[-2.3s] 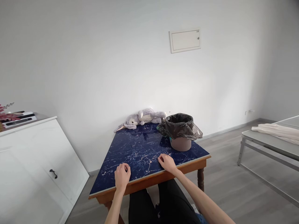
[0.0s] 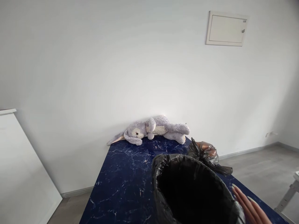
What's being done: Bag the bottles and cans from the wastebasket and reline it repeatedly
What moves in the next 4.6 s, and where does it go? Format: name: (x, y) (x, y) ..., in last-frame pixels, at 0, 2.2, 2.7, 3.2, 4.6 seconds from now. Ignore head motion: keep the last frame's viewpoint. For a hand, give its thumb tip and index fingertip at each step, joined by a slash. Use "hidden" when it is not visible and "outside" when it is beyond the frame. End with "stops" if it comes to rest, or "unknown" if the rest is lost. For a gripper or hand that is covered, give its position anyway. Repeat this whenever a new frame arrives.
loose black plastic bag: (206, 156) (238, 186) outside outside outside

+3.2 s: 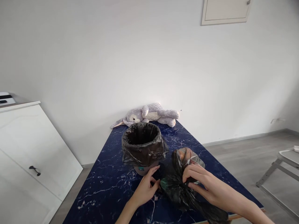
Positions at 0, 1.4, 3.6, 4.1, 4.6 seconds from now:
loose black plastic bag: (183, 180) (169, 190) (163, 198) (163, 191) (160, 186)
clear plastic bottle with teal cap: hidden hidden hidden (154, 195) (112, 123)
left hand: (162, 180)/(159, 166) (139, 171)/(137, 164) unknown
right hand: (188, 183)/(186, 187) (206, 194)/(194, 189) (206, 216)/(185, 189) (196, 200)/(189, 181) (193, 196)/(189, 178)

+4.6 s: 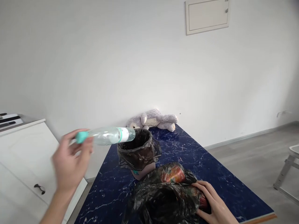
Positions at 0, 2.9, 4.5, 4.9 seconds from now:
loose black plastic bag: (164, 196) (168, 203) (175, 196) (174, 196)
clear plastic bottle with teal cap: (107, 136) (117, 138) (138, 144) (138, 144)
short orange soda can: (172, 174) (172, 174) hidden (165, 177)
left hand: (92, 137)/(85, 132) (108, 140)/(104, 135) unknown

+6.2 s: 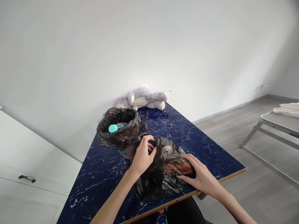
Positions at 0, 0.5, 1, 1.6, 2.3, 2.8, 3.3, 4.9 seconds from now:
loose black plastic bag: (160, 169) (162, 170) (162, 169) (163, 163) (159, 174) (155, 169) (156, 172) (157, 172)
short orange soda can: (153, 147) hidden hidden hidden (106, 161) (108, 128) stops
tall orange can with green logo: (179, 167) (179, 168) (180, 168) (182, 167) (185, 170) (183, 168) (185, 168) (181, 164)
left hand: (155, 147)/(155, 141) (157, 165)/(159, 162) (162, 164)/(157, 169) (163, 159)/(166, 156) (99, 182)/(103, 139) (107, 120)/(98, 113) (149, 195)/(157, 187) (162, 171)/(161, 162)
right hand: (180, 174)/(179, 157) (180, 174)/(178, 156) (180, 173)/(179, 156) (180, 173)/(180, 157) (179, 174)/(178, 158) (178, 174)/(176, 159) (180, 174)/(177, 158) (184, 168)/(182, 154)

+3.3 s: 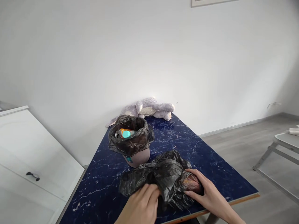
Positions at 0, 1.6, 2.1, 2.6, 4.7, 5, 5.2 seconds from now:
loose black plastic bag: (161, 182) (163, 182) (163, 179) (172, 189) (200, 202) (203, 201) (202, 199)
tall orange can with green logo: (191, 182) (187, 177) (175, 180) hidden (131, 124) stops
left hand: (154, 204)/(163, 197) (167, 181)/(167, 172) (182, 176)/(177, 168) unknown
right hand: (186, 187)/(184, 170) (191, 181)/(189, 166) (195, 176)/(188, 171) (200, 171)/(196, 173) outside/(221, 221) unknown

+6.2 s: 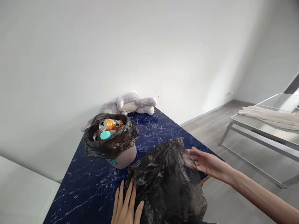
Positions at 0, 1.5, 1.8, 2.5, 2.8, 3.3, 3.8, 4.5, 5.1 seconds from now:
loose black plastic bag: (167, 185) (159, 193) (162, 182) (160, 176) (162, 174) (154, 171) (158, 169) (153, 174) (155, 179)
left hand: (139, 202)/(136, 182) (128, 219)/(124, 197) (137, 214)/(134, 186) unknown
right hand: (190, 147)/(184, 150) (161, 183)/(155, 167) (158, 161)/(153, 150) (203, 187)/(177, 186) (203, 172)/(190, 174) (163, 135)/(161, 126) (149, 175)/(144, 160) (157, 157)/(152, 146) outside/(139, 176)

